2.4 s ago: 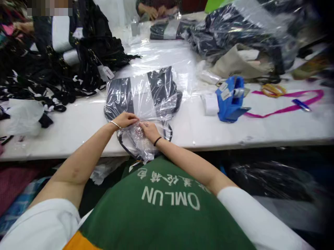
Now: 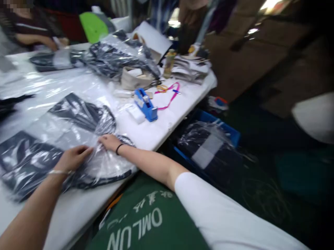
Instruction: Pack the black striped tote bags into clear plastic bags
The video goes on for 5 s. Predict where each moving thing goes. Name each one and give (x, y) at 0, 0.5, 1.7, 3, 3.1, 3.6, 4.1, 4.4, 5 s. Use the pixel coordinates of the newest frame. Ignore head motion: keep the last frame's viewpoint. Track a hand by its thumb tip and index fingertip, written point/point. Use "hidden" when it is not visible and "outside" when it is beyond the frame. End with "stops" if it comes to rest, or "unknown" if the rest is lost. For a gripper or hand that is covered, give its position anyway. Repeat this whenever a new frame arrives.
black striped tote bag in clear plastic: (56, 139) (57, 142) (64, 142) (57, 144) (57, 144) (60, 144) (63, 145) stops
left hand: (98, 145)/(95, 150) (91, 147)/(88, 156) (93, 147)/(90, 151) (94, 146)/(90, 155) (94, 147)/(90, 155) (93, 146)/(91, 154) (94, 146)/(92, 152) stops
right hand: (98, 139)/(99, 145) (126, 169)/(122, 160) (107, 156)/(105, 145) (156, 107)/(153, 109) (158, 112)/(156, 114) (155, 107)/(157, 100) (135, 129)/(135, 114) (104, 143)/(96, 130) (101, 142)/(106, 138)

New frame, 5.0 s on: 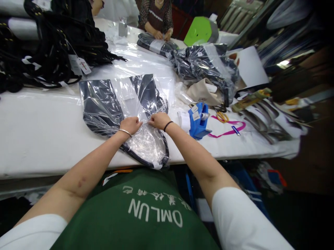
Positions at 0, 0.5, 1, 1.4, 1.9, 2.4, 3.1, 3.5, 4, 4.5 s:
black striped tote bag in clear plastic: (127, 106) (127, 105) (129, 106) (130, 105) (105, 112) (105, 110) (108, 116) (103, 118) (105, 117) (113, 113)
left hand: (142, 122)/(137, 124) (142, 123)/(137, 125) (140, 128)/(143, 119) (134, 127)/(139, 119) (94, 116)/(96, 116) (144, 114)/(144, 111) (151, 129)/(151, 122) (147, 134)/(149, 126) (146, 138)/(152, 131) (145, 138)/(152, 133)
right hand: (148, 122)/(152, 122) (150, 118)/(150, 114) (148, 125)/(147, 116) (165, 129)/(164, 125) (99, 173)/(90, 171) (156, 125)/(158, 120) (154, 126)/(152, 126) (151, 123)/(157, 120) (157, 126)/(156, 128) (217, 124)/(211, 126)

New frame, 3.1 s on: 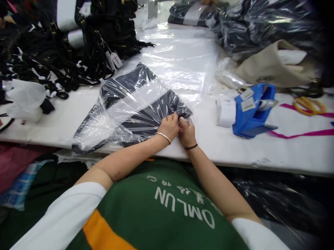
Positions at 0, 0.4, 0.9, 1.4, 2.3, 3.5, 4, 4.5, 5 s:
black striped tote bag in clear plastic: (133, 108) (129, 109) (130, 108) (138, 104) (127, 105) (137, 109) (132, 115) (157, 105) (144, 108)
left hand: (177, 121)/(177, 113) (172, 126)/(175, 117) (170, 130)/(178, 123) (169, 130)/(178, 125) (171, 129)/(178, 123) (173, 126)/(182, 115) (167, 149)/(173, 144) (119, 126)/(130, 127) (153, 131)/(161, 123)
right hand: (180, 117)/(178, 117) (177, 114)/(185, 111) (184, 117)/(183, 120) (291, 115)/(277, 119) (217, 131)/(217, 135) (177, 118)/(180, 118) (164, 105)/(167, 106) (158, 125)/(158, 124) (188, 124)/(189, 119)

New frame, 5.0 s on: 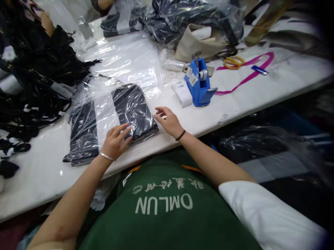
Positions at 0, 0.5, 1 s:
left hand: (127, 139)/(131, 128) (148, 132)/(152, 121) (147, 139)/(155, 130)
right hand: (154, 118)/(153, 113) (151, 113)/(154, 119) (165, 111)/(166, 115)

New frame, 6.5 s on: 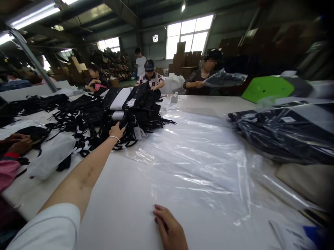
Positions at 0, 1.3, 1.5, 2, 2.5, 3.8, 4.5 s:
black striped tote bag with tassels: (119, 117) outside (143, 236) (144, 226) outside outside (148, 246)
right hand: (158, 220)/(153, 215) outside outside outside outside outside/(203, 242) (216, 215)/(213, 209)

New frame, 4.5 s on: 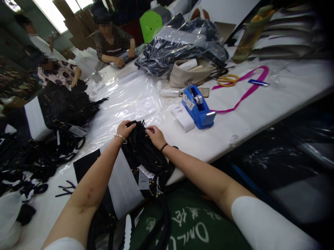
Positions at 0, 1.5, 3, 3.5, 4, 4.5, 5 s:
left hand: (135, 124)/(133, 123) (137, 122)/(135, 127) (129, 122)/(129, 125) (125, 120)/(126, 125) (128, 129)/(124, 129) (131, 134)/(131, 137) (131, 134)/(131, 137)
right hand: (145, 131)/(145, 129) (139, 125)/(141, 124) (156, 122)/(158, 124) (200, 146)/(190, 145) (153, 136)/(149, 132) (161, 156)/(160, 154) (162, 152)/(163, 152)

